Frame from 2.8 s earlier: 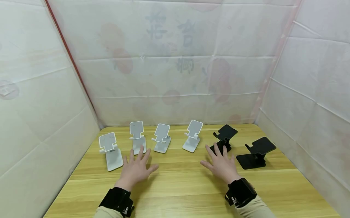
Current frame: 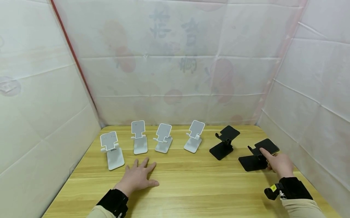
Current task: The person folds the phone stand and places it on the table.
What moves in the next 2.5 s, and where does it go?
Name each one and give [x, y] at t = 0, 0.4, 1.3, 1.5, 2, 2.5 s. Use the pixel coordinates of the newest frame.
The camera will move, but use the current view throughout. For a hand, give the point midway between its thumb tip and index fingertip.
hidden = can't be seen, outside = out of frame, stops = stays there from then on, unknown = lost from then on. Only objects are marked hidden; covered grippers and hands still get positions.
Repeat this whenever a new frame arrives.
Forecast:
black folding phone stand: [259, 155] [259, 155] [257, 151] [255, 143] [243, 129] [230, 119]
right hand: [265, 160] [261, 157] [262, 153] [262, 147] [250, 135] [237, 125]

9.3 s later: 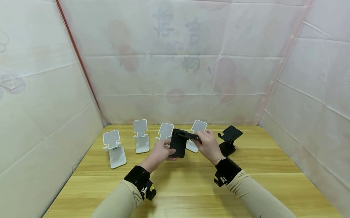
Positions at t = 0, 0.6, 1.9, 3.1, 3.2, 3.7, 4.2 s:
black folding phone stand: [181, 141] [173, 140] [172, 141] [174, 143] [174, 143] [175, 142] [177, 142]
left hand: [173, 149] [165, 149] [164, 151] [167, 150] [167, 150] [169, 147] [173, 147]
right hand: [192, 141] [189, 142] [188, 143] [187, 150] stops

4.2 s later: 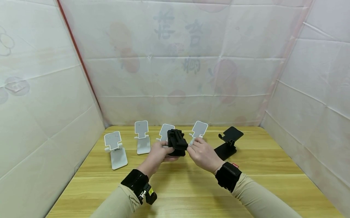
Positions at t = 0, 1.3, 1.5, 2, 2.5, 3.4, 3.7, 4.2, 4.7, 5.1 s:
black folding phone stand: [177, 143] [179, 143] [179, 143] [180, 143] [181, 144] [183, 147] [184, 148] [196, 154] [208, 166] [215, 175]
left hand: [173, 148] [174, 144] [174, 144] [175, 146] [176, 146] [178, 150] [178, 153] [168, 162] [157, 171] [156, 172]
right hand: [188, 151] [190, 151] [188, 152] [187, 151] [186, 150] [188, 153] [190, 153] [202, 159] [213, 171] [220, 179]

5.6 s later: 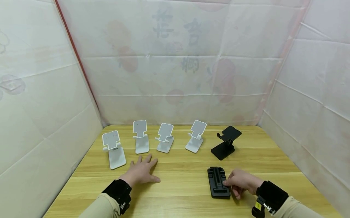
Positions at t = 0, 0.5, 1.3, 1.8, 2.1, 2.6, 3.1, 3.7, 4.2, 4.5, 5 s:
right hand: [226, 189] [227, 190] [227, 190] [227, 187] [224, 177] [209, 158] [203, 147] [201, 140] [197, 138] [195, 140] [196, 137]

